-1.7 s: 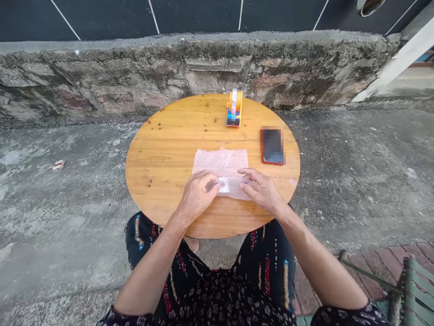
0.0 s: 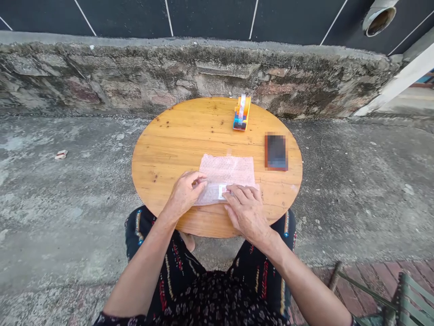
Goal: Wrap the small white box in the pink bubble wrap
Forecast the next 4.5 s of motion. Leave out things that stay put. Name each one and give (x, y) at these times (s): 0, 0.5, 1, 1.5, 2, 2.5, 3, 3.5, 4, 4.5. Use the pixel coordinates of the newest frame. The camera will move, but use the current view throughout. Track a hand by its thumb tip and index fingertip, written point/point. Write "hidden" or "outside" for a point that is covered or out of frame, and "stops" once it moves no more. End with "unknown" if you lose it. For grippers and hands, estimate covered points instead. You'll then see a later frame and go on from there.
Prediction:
pink bubble wrap sheet: (227, 180) (226, 179) (228, 179) (230, 180) (229, 179) (231, 179) (233, 179) (236, 179) stops
left hand: (204, 183)/(206, 178) (189, 211)/(183, 200) (206, 196)/(202, 199) (213, 194)/(208, 195) (215, 190)/(205, 190) (219, 190)/(213, 193) (218, 188)/(214, 191) (224, 190)/(222, 192) (219, 201)/(228, 195) (224, 199)/(228, 200)
right hand: (228, 204)/(223, 196) (229, 202)/(224, 194) (229, 202)/(224, 196) (229, 202)/(224, 196) (229, 203)/(224, 196) (229, 202)/(224, 196) (228, 202)/(224, 197) (229, 203)/(223, 195) (239, 201)/(227, 196) (240, 201)/(226, 197)

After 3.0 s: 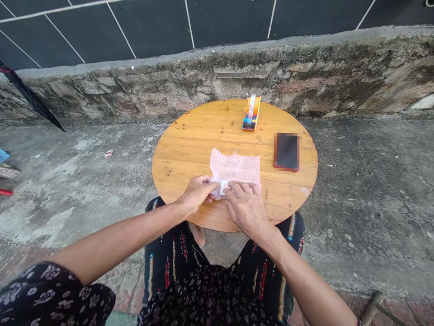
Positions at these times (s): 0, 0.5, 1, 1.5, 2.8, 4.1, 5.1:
small white box: (227, 188) (227, 188) (227, 190) (228, 189) (230, 189) (237, 190) (231, 190)
left hand: (220, 184)/(216, 187) (225, 186)/(223, 188) (219, 196)/(229, 191) (224, 194)/(228, 196) (226, 197)/(230, 199) (231, 195)/(233, 201) (225, 195)/(227, 198)
right hand: (228, 197)/(225, 192) (228, 198)/(224, 190) (238, 198)/(228, 192) (240, 197)/(227, 193) (250, 200)/(251, 201) (245, 189)/(252, 195) (238, 182)/(242, 190)

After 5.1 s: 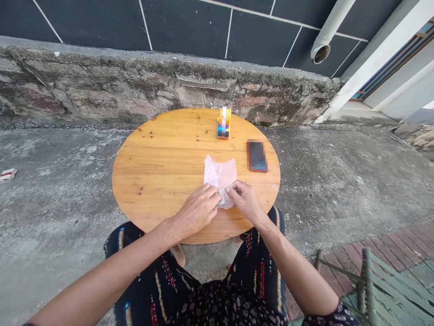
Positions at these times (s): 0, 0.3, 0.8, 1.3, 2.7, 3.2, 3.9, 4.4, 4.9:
left hand: (215, 203)/(217, 206) (216, 204)/(221, 205) (213, 205)/(221, 205) (211, 205)/(219, 197) (215, 201)/(217, 202) stops
right hand: (227, 188)/(230, 195) (221, 191)/(223, 196) (220, 194)/(216, 193) (222, 202)/(216, 187) (227, 209)/(218, 188) (229, 184)/(219, 180) (222, 182)/(216, 183) (223, 182)/(212, 179) (221, 184)/(214, 178)

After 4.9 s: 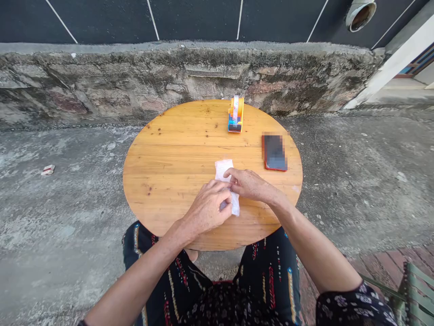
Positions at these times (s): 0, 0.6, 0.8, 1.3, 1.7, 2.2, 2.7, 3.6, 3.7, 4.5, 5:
small white box: (228, 200) (229, 200) (229, 200) (229, 201) (229, 202) (231, 207) (230, 207) (228, 202) (228, 200) (227, 187) (227, 190)
left hand: (226, 203)/(229, 208) (227, 203)/(229, 207) (227, 204)/(229, 207) (227, 204)/(229, 206) (229, 204)/(231, 207) (228, 209)/(231, 212) (229, 200)/(231, 201) (228, 214)/(236, 196) (228, 212)/(234, 195) (224, 182)/(224, 178) (222, 180)/(219, 192)
right hand: (232, 186)/(225, 179) (243, 201)/(235, 190) (236, 214)/(235, 188) (231, 214)/(229, 196) (232, 211)/(229, 196) (232, 217)/(229, 205) (230, 213)/(229, 204) (230, 199)/(227, 196) (230, 204)/(226, 195) (227, 190)/(229, 184) (229, 186)/(229, 189)

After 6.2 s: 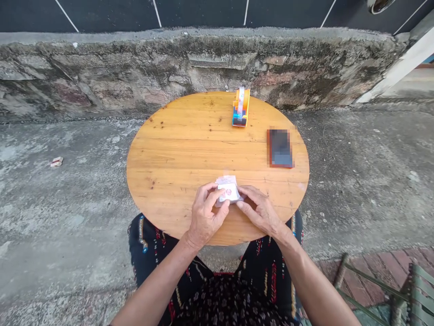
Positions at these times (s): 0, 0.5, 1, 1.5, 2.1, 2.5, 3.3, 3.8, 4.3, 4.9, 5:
right hand: (240, 202)/(235, 189) (237, 168)/(231, 169) (230, 170)/(229, 172) (232, 174)/(229, 179) (234, 170)/(232, 175) (230, 173)/(229, 176) (228, 173)/(227, 177) (228, 176)/(229, 181) (229, 180)/(228, 184) (231, 184)/(227, 187) (231, 184)/(227, 188)

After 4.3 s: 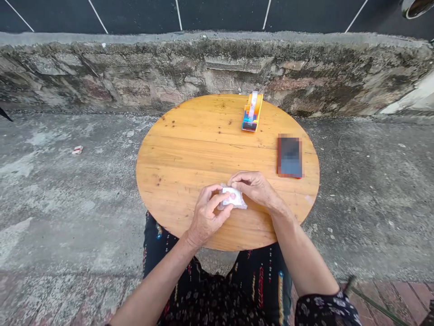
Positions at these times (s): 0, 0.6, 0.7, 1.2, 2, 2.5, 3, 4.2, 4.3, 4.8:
left hand: (229, 204)/(232, 195) (229, 204)/(232, 195) (229, 204)/(232, 195) (229, 204)/(232, 195) (230, 205)/(232, 193) (229, 204)/(233, 193) (228, 203)/(224, 184) stops
right hand: (232, 185)/(231, 189) (234, 188)/(230, 191) (234, 189)/(230, 192) (236, 191)/(230, 194) (238, 192)/(233, 196) (244, 185)/(237, 186) (243, 183)/(237, 183) (243, 181)/(238, 180) (244, 181)/(238, 181) (241, 184)/(236, 185)

